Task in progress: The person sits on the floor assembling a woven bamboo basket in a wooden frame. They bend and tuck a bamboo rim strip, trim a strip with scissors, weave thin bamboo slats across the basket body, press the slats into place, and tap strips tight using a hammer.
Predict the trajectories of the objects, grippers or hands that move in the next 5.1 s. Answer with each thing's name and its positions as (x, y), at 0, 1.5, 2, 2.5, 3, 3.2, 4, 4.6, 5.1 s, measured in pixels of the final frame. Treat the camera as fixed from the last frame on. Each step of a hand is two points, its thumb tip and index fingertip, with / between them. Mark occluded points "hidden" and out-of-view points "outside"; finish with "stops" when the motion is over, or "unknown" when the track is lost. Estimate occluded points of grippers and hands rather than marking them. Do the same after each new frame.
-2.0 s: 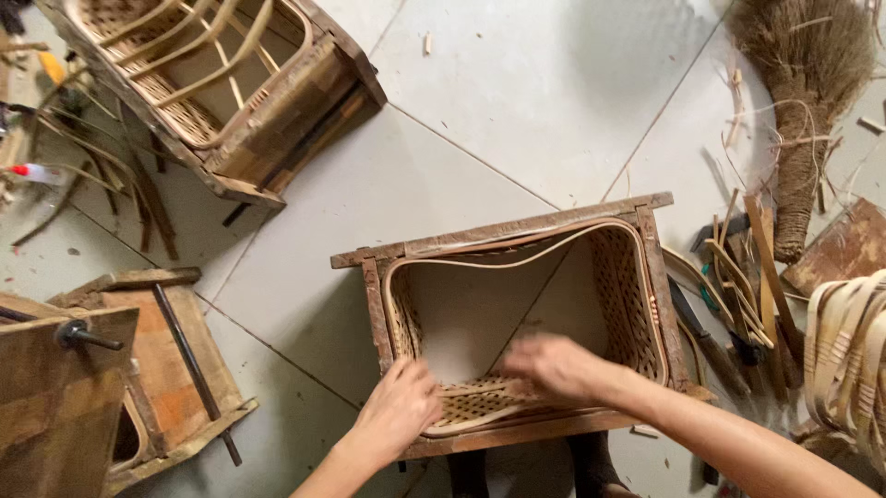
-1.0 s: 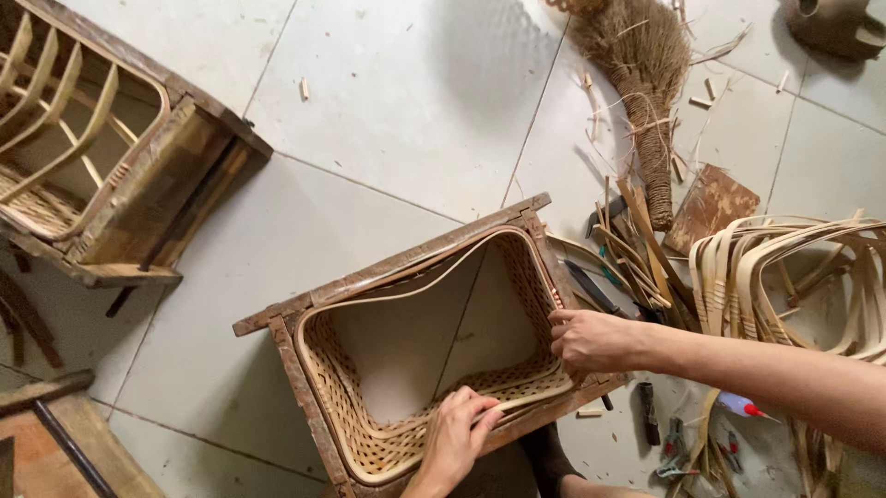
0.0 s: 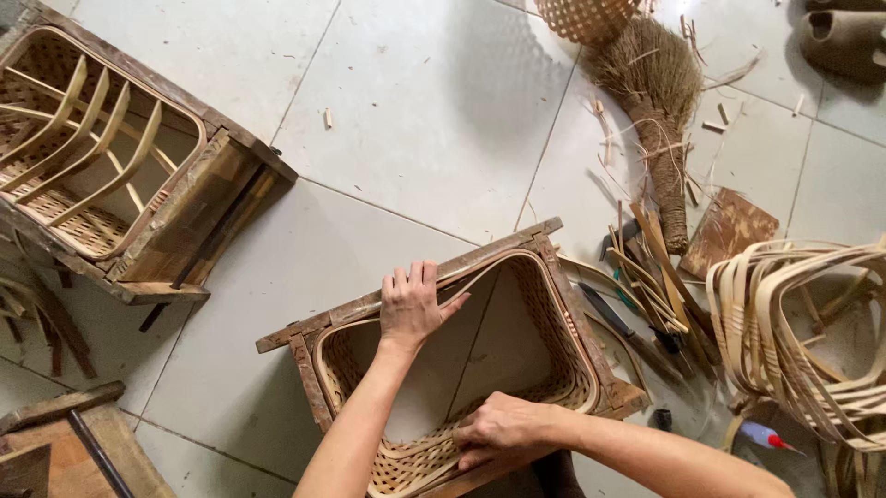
green-handled scissors: (623, 290) (623, 290) (623, 290) (623, 290) (623, 290) (625, 276) (684, 283) (571, 390) (554, 384)
curved bamboo offcut: hidden hidden hidden hidden hidden hidden (635, 285) (577, 365) (582, 407)
left hand: (468, 293)/(426, 271) (421, 316)/(426, 297) (430, 320)/(427, 294) (433, 323)/(428, 295) (433, 322)/(428, 294) (433, 321)/(429, 294) (467, 332)/(467, 307) (563, 360)/(580, 357) (540, 345)/(554, 333)
right hand: (466, 468)/(477, 448) (619, 308)/(615, 303) (628, 301)/(623, 290) (635, 283)/(635, 281) (616, 291)/(627, 291) (610, 285)/(625, 292) (706, 299)/(696, 302) (590, 346)/(578, 338) (565, 371)/(567, 329)

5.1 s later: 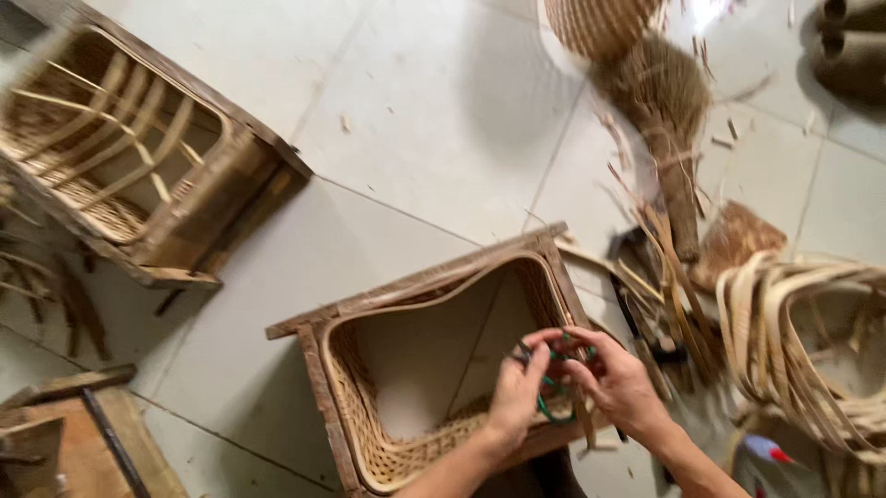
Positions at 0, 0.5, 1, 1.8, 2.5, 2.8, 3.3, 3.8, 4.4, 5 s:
green-handled scissors: (554, 373) (545, 330) (557, 280) (533, 259) (519, 265) (517, 266) (505, 263) (496, 271) (495, 273) (491, 277)
curved bamboo offcut: (581, 404) (601, 460) (601, 460) (601, 460) (601, 460) (601, 460) (601, 460) (601, 460) (601, 460) hidden
left hand: (543, 345)/(557, 335) (521, 323)/(540, 312) (443, 304)/(443, 287) (446, 333)/(447, 296) (452, 333)/(447, 298) (451, 336)/(447, 299) (451, 339)/(447, 298) (453, 346)/(447, 304) (457, 347)/(450, 316) (456, 357)/(447, 339)
right hand: (567, 373)/(570, 331) (573, 376)/(569, 324) (555, 295)/(568, 269) (533, 274)/(539, 240) (516, 277)/(513, 247) (515, 266)/(511, 244) (500, 275)/(502, 252) (494, 291)/(487, 254) (485, 280)/(479, 256) (481, 300)/(469, 262)

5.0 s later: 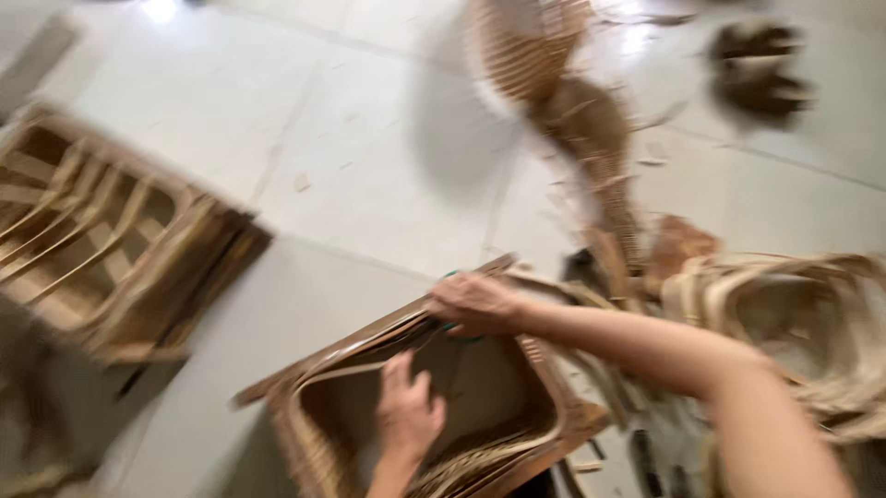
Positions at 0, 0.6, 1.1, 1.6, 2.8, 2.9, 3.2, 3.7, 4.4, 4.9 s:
green-handled scissors: (450, 315) (442, 319) (438, 328) (428, 337) (417, 334) (418, 334) (417, 333) (415, 339) (408, 344) (400, 349)
left hand: (433, 397)/(422, 380) (439, 397)/(426, 390) (439, 397)/(427, 392) (448, 400)/(431, 394) (453, 409)/(434, 401) (454, 410)/(435, 400) (456, 410)/(437, 399) (453, 405)/(438, 398) (455, 417)/(444, 398) (457, 418)/(445, 399)
right hand: (451, 336)/(434, 300) (448, 334)/(435, 301) (434, 316)/(433, 306) (431, 346)/(419, 311) (424, 325)/(418, 312) (418, 327)/(421, 310) (422, 342)/(409, 313) (418, 327)/(412, 312) (406, 333)/(406, 321) (398, 335)/(402, 325)

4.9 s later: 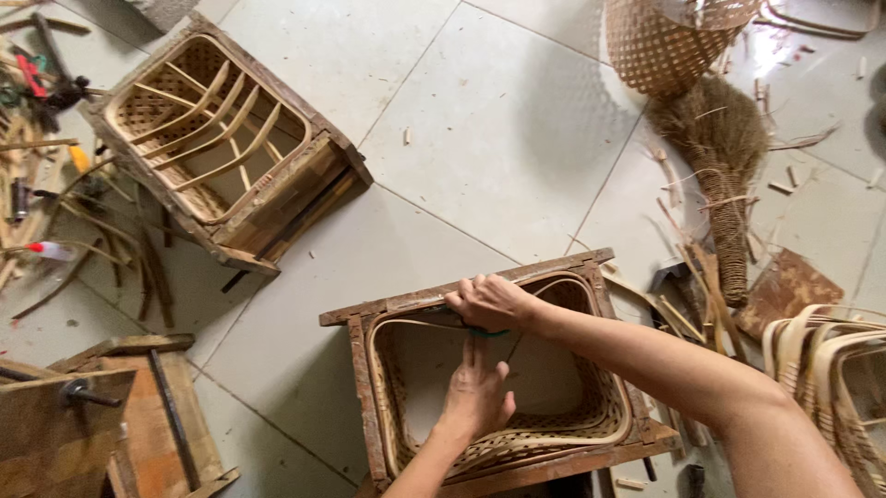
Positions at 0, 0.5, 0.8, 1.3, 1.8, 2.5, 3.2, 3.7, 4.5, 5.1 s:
wooden frame holding a woven basket: (496, 378) (498, 380) (495, 376) (495, 376) (483, 379) (488, 378) (475, 381) (482, 379) stops
green-handled scissors: (468, 315) (460, 316) (487, 311) (652, 359) (650, 373) stops
large wooden-handled knife: hidden hidden hidden (678, 327) (678, 327) (678, 327) (680, 356) (710, 349) (713, 426) (703, 469)
left hand: (509, 394)/(501, 374) (514, 390)/(499, 366) (497, 365)/(496, 352) (475, 357)/(475, 346) outside/(511, 458) outside/(517, 465) (504, 484)/(502, 466) (516, 473)/(508, 460) (521, 469)/(514, 454) (521, 468)/(512, 453)
right hand: (466, 303)/(472, 294) (453, 304)/(460, 293) (477, 302)/(485, 286) (641, 358)/(659, 353) (630, 359)/(634, 349) (559, 483)/(549, 457) (667, 365)/(667, 349) (688, 346)/(691, 341) (599, 450)/(593, 436) (602, 474)/(588, 429)

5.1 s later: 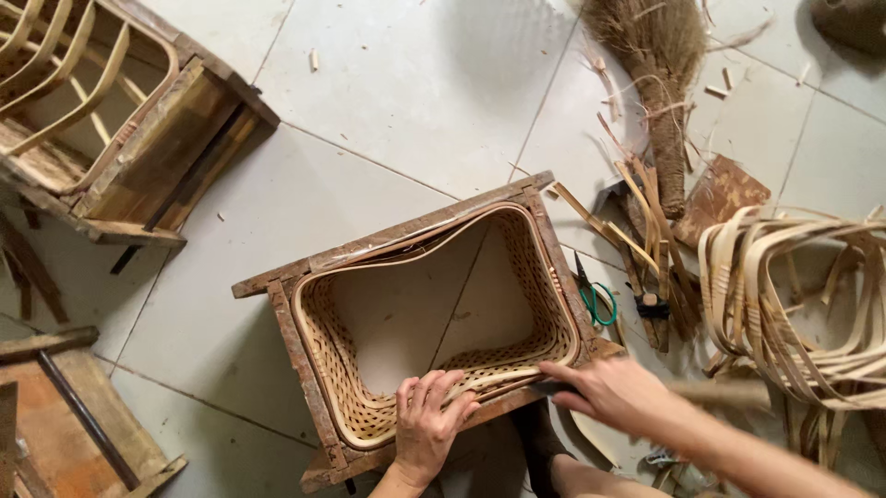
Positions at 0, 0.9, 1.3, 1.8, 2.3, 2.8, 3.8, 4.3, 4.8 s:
wooden frame holding a woven basket: (432, 326) (434, 325) (433, 327) (444, 320) (444, 319) (444, 321) (443, 322) (430, 307) (410, 266)
large wooden-handled knife: (644, 393) (643, 409) (633, 413) (572, 433) (460, 447) (461, 440) (468, 465) (623, 382) (611, 407)
left hand: (477, 407)/(467, 395) (477, 405)/(467, 393) (476, 409)/(466, 398) (360, 436)/(358, 420) (372, 471)/(372, 434) (369, 459)/(368, 429) (371, 468)/(368, 430) (363, 444)/(360, 405) (376, 347)/(392, 296)
right hand: (553, 400)/(539, 359) (552, 408)/(536, 357) (553, 411)/(539, 360) (507, 444)/(478, 401) (408, 455)/(389, 430) (405, 452)/(393, 426) (414, 468)/(386, 423) (575, 333)/(570, 297) (607, 360)/(607, 353)

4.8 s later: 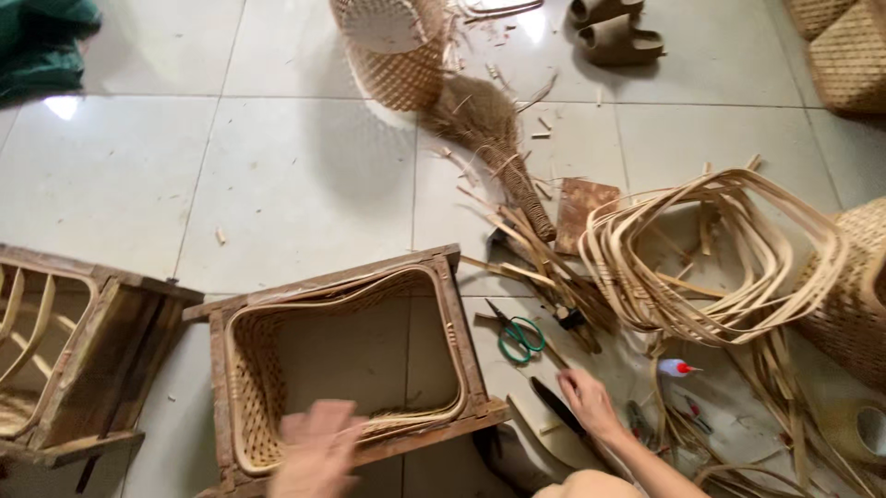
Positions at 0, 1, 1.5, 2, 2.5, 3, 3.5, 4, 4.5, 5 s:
wooden frame holding a woven basket: (343, 371) (370, 395) (394, 419) (361, 469) stops
large wooden-handled knife: (574, 419) (557, 415) (557, 415) (557, 415) (557, 415) (557, 415) (557, 415) (557, 415) hidden hidden
thin bamboo slat: hidden (582, 289) (558, 213) (360, 365) (353, 397) (390, 376) (371, 356) (385, 354) (387, 360) (384, 369)
left hand: (353, 458)/(349, 403) (457, 469)/(454, 467) (494, 447)/(485, 451) (372, 379)/(371, 370) (270, 382)/(299, 385) (310, 377)/(334, 358) (448, 388)/(447, 378) (460, 383)/(459, 375) (447, 383)/(436, 367) (441, 379)/(431, 361)
right hand: (561, 377)/(560, 371) (576, 278)/(573, 274) (575, 232)/(560, 219) (357, 337)/(326, 335) (261, 371)/(289, 380) (274, 334)/(291, 330) (297, 324)/(311, 320) (301, 331)/(319, 324) (328, 350)/(318, 335) (330, 370)/(314, 345)

